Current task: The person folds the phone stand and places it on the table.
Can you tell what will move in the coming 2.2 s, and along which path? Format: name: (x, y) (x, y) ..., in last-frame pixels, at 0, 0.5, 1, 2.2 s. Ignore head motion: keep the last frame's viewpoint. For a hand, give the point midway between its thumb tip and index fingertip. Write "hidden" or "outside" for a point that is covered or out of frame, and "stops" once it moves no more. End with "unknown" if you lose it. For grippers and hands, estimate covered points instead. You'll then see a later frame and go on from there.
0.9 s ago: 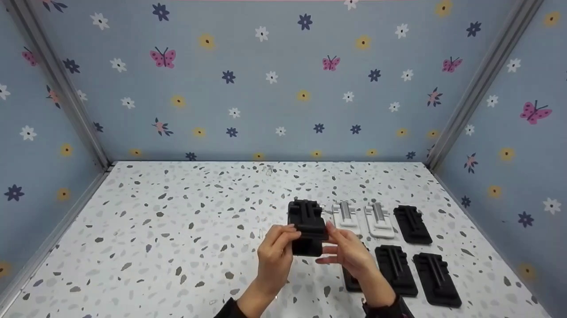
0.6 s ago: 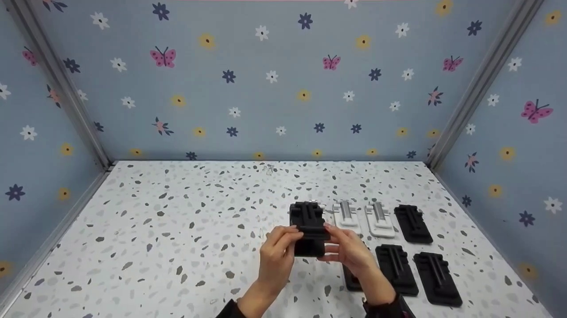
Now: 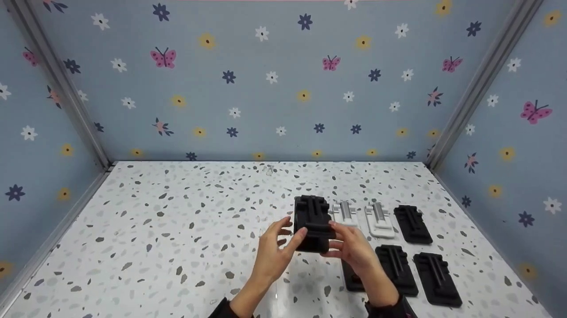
black folding phone stand: (312, 224) (312, 225) (311, 226) (312, 255)
left hand: (292, 219) (293, 223) (294, 231) (294, 259)

